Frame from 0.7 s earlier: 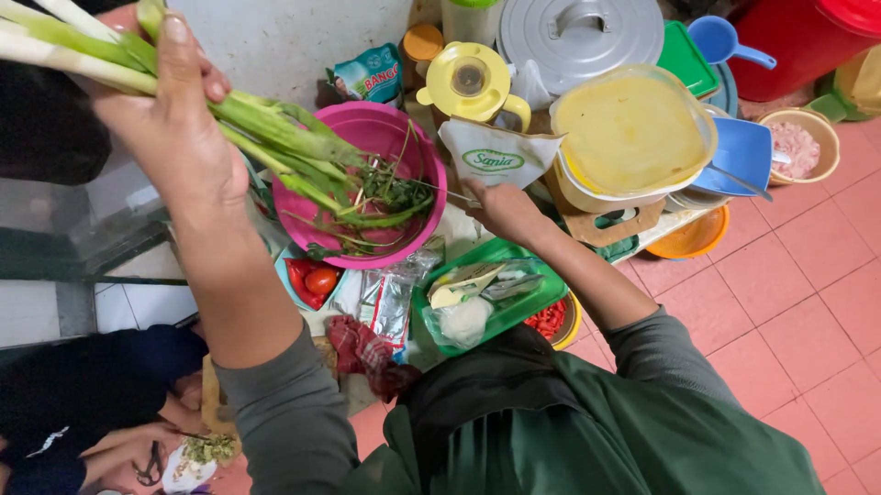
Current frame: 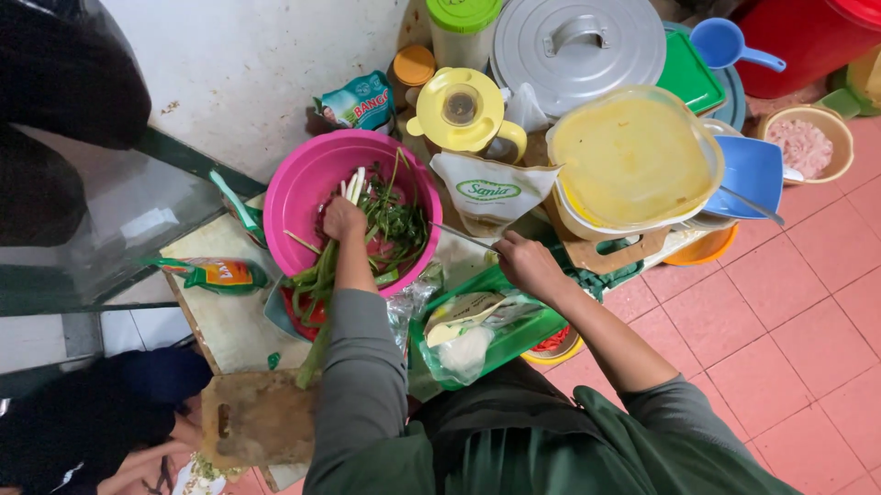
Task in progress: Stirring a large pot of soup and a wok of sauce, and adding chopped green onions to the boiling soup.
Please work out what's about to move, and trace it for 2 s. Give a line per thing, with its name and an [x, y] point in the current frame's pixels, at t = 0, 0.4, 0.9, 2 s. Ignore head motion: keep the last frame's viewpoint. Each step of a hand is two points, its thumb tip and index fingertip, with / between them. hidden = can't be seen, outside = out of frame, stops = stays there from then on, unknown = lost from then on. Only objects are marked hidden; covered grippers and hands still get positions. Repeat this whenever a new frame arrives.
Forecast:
bunch of green onions: [329, 257] [300, 235] [290, 209] hidden
left hand: [346, 206]/[346, 206] [335, 192]/[320, 181] [293, 159]/[287, 141] unknown
right hand: [503, 260]/[495, 250] [495, 266]/[490, 256] [492, 273]/[489, 263] [461, 288]/[463, 271]

